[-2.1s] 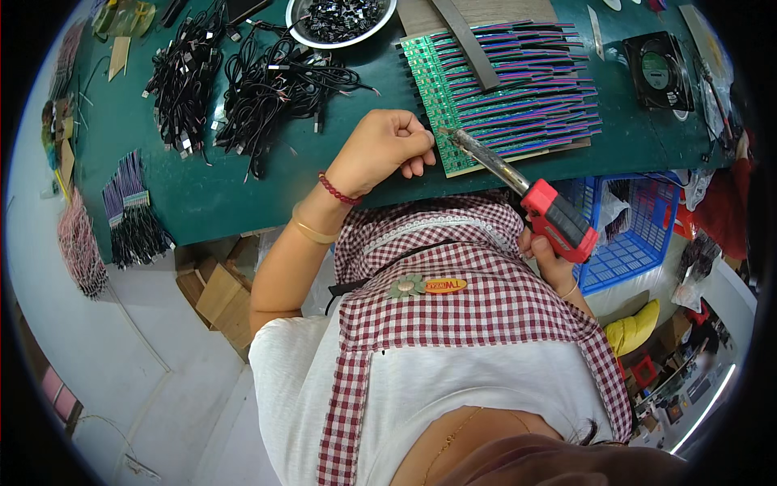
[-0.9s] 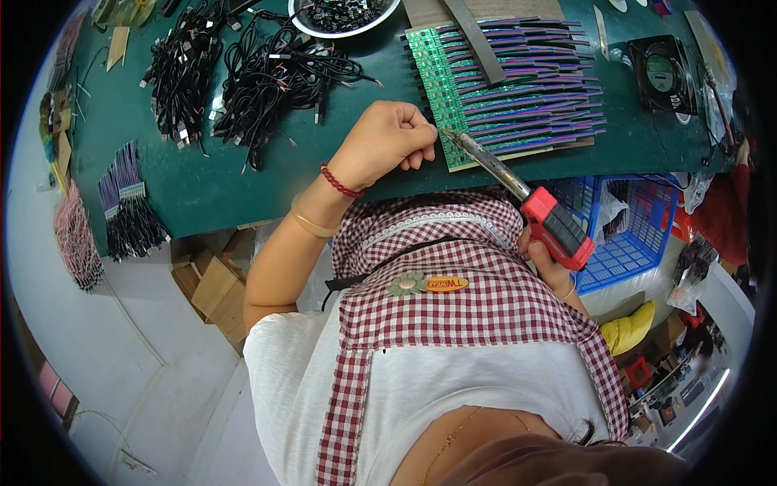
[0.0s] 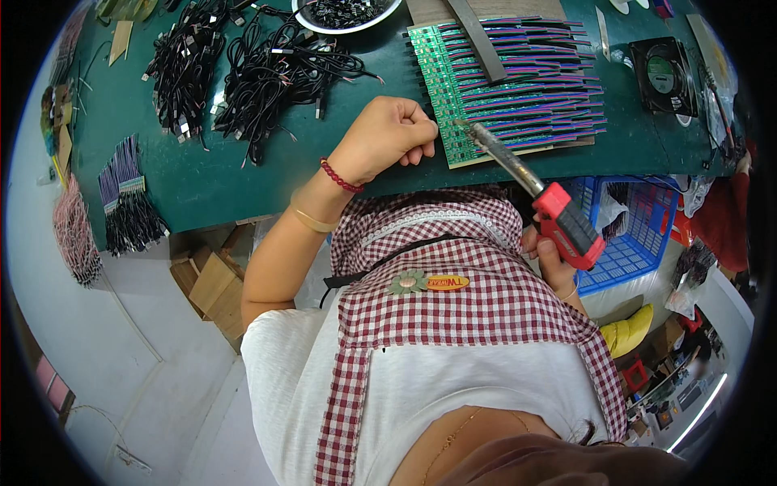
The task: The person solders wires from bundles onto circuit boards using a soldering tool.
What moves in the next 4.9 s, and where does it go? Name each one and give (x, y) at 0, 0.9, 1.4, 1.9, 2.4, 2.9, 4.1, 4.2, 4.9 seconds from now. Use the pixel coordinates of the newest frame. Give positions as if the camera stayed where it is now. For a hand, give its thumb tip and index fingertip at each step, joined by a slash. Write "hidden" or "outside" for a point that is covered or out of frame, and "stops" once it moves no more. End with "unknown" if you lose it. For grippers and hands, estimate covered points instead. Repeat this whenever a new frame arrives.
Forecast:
red soldering gun: (555, 209) (600, 193) (610, 174) (578, 138) (511, 141) (567, 179) (548, 212) (554, 211) (558, 209)
small black connector: hidden hidden hidden (483, 166) (475, 202) (437, 135) hidden hidden (438, 136)
right hand: (528, 240)/(528, 236) (584, 226)/(570, 189) (595, 209)/(576, 171) (523, 186)/(542, 144) (478, 193)/(495, 156) (554, 226)/(543, 183) (528, 247)/(527, 235) (533, 248)/(528, 237) (543, 246)/(536, 220)

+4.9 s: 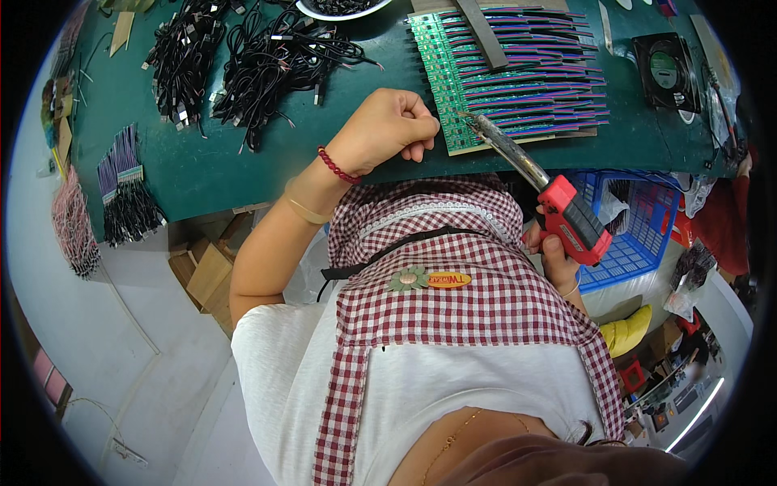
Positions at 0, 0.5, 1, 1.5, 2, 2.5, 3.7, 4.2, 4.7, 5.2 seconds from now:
red soldering gun: (560, 202) (589, 188) (602, 175) (599, 141) (542, 127) (532, 133) (549, 210) (545, 216) (547, 210) (563, 210)
small black connector: hidden hidden hidden (430, 84) (499, 197) (490, 190) (441, 133) (441, 132) hidden hidden
left hand: (436, 128)/(427, 132) (410, 64)/(393, 72) outside (418, 81)/(415, 75) (496, 208)/(489, 188) (480, 199)/(478, 184) (439, 135)/(430, 143) (438, 136)/(430, 144) unknown
right hand: (544, 238)/(537, 213) (574, 223)/(560, 187) (592, 211)/(571, 177) (591, 190)/(562, 151) (501, 196)/(506, 157) (492, 191)/(494, 180) (529, 241)/(529, 226) (523, 245)/(525, 237) (522, 243)/(526, 230) (540, 244)/(540, 210)

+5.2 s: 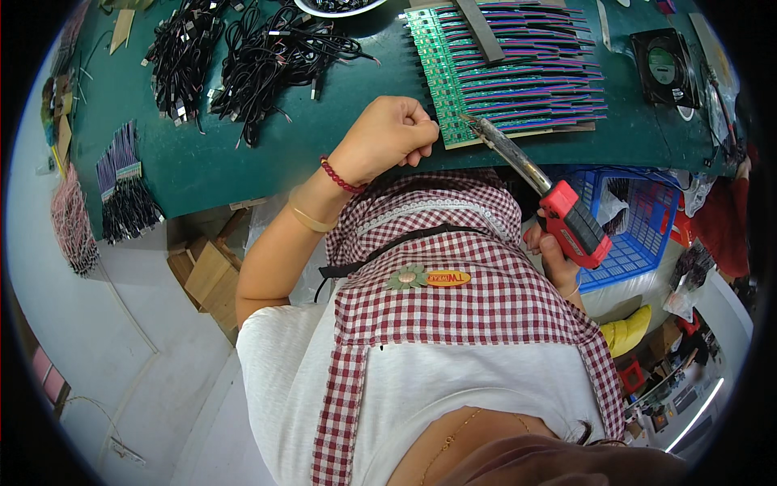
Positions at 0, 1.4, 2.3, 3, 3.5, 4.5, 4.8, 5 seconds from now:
red soldering gun: (562, 207) (588, 133) (558, 143) (550, 212) (545, 214) (562, 214) (563, 210) (566, 206)
small black connector: hidden (479, 122) (437, 150) (440, 137) stops
right hand: (539, 240)/(538, 206) (539, 178)/(553, 139) (516, 186)/(523, 155) (526, 243)/(528, 232) (523, 245)/(525, 234) (535, 246)/(535, 236) (537, 240)/(533, 226) (547, 238)/(542, 203)

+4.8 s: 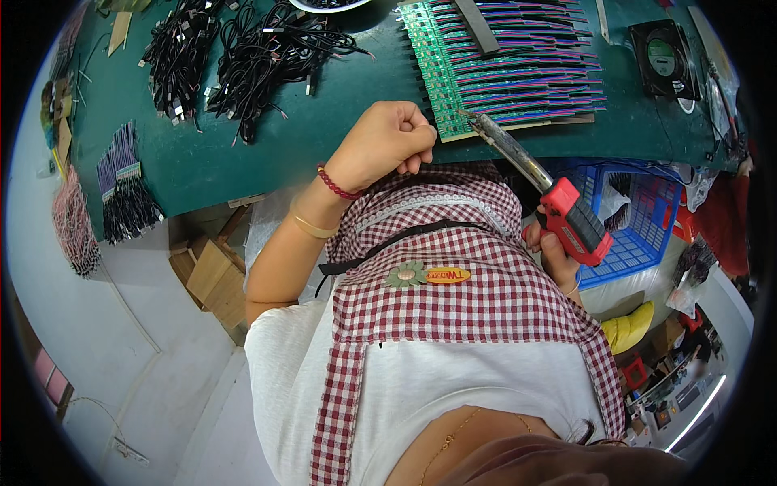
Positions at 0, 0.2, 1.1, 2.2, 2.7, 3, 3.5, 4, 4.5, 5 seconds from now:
red soldering gun: (563, 204) (566, 200) (546, 210) (559, 208) (570, 202) (576, 199) (580, 192) (578, 188) (594, 153) (607, 115)
left hand: (433, 134)/(427, 141) (435, 133)/(426, 141) (431, 134)/(426, 142) (435, 133)/(427, 141) (435, 134)/(425, 141) (429, 130)/(425, 142) (428, 121)/(426, 143) (425, 129)/(424, 142) (388, 189)/(384, 214) (395, 201)/(399, 198)
right hand: (537, 235)/(534, 221) (547, 232)/(542, 197) (520, 242)/(522, 229) (534, 241)/(532, 223) (551, 234)/(544, 200) (556, 233)/(551, 196) (559, 226)/(552, 189) (558, 221)/(548, 184) (588, 190)/(563, 160) (604, 157)/(568, 122)

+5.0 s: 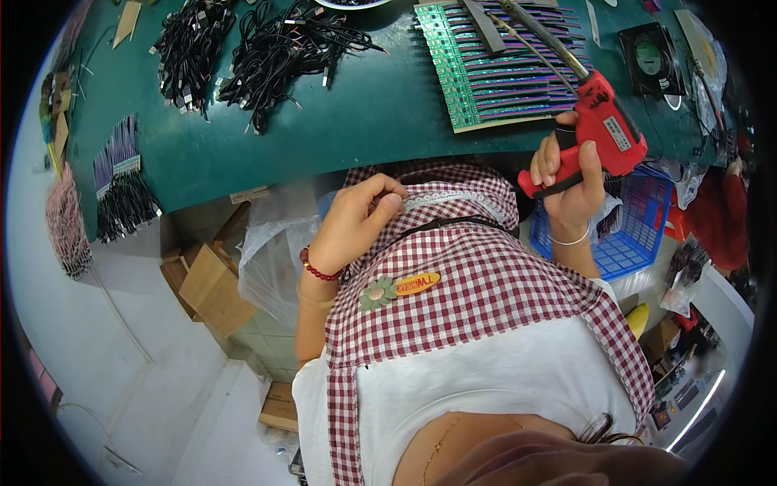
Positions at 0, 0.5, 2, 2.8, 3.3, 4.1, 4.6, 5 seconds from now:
red soldering gun: (595, 106) (613, 127) (493, 15) (506, 31) (490, 25) (530, 78) (535, 81) (530, 92)
black USB cable: hidden hidden (395, 92) (400, 104) (418, 91) hidden hidden hidden
left hand: (397, 196)/(401, 194) (331, 71)/(328, 75) (422, 85)/(417, 94) (430, 100)/(423, 101) (442, 78)/(436, 73) (408, 19)/(404, 18) stops
right hand: (594, 143)/(559, 115) (610, 159)/(580, 128) (465, 77)/(467, 57) (468, 97)/(475, 57) (473, 86)/(478, 56) (512, 115)/(520, 108) (520, 117)/(522, 101) (519, 130)/(524, 112)

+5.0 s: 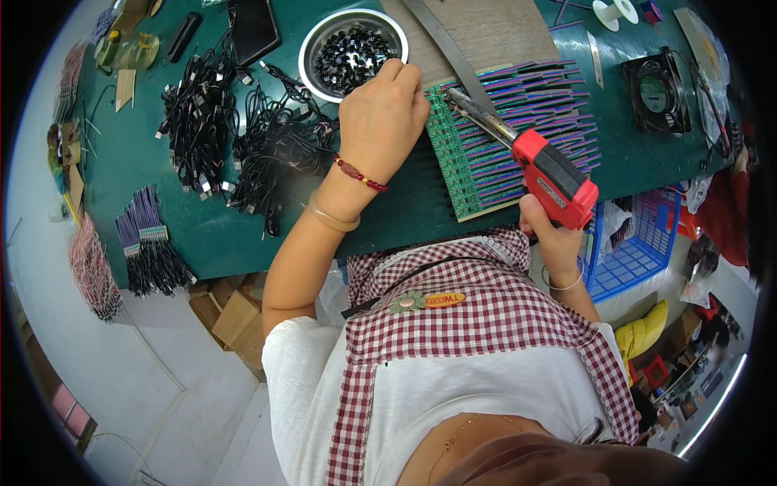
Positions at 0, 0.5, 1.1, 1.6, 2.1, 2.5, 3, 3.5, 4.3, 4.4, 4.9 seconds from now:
red soldering gun: (537, 158) (540, 161) (536, 158) (537, 157) (533, 153) (525, 150) (534, 152) (704, 205) (719, 202) (718, 206) (718, 210)
left hand: (417, 93)/(410, 94) (419, 93)/(412, 91) (419, 91)/(414, 90) (418, 91)/(412, 89) (414, 88)/(408, 88) (417, 88)/(410, 90) (417, 89)/(409, 89) (405, 92)/(399, 92) (370, 135)/(367, 101) (309, 127)/(296, 99) (286, 95)/(289, 98)
right hand: (525, 200)/(530, 179) (517, 203)/(526, 185) (521, 198)/(528, 178) (519, 199)/(527, 183) (515, 195)/(522, 182) (510, 195)/(517, 181) (515, 195)/(525, 179) (677, 213)/(674, 188) (704, 191)/(701, 190) (703, 197)/(700, 189) (695, 215)/(691, 182)

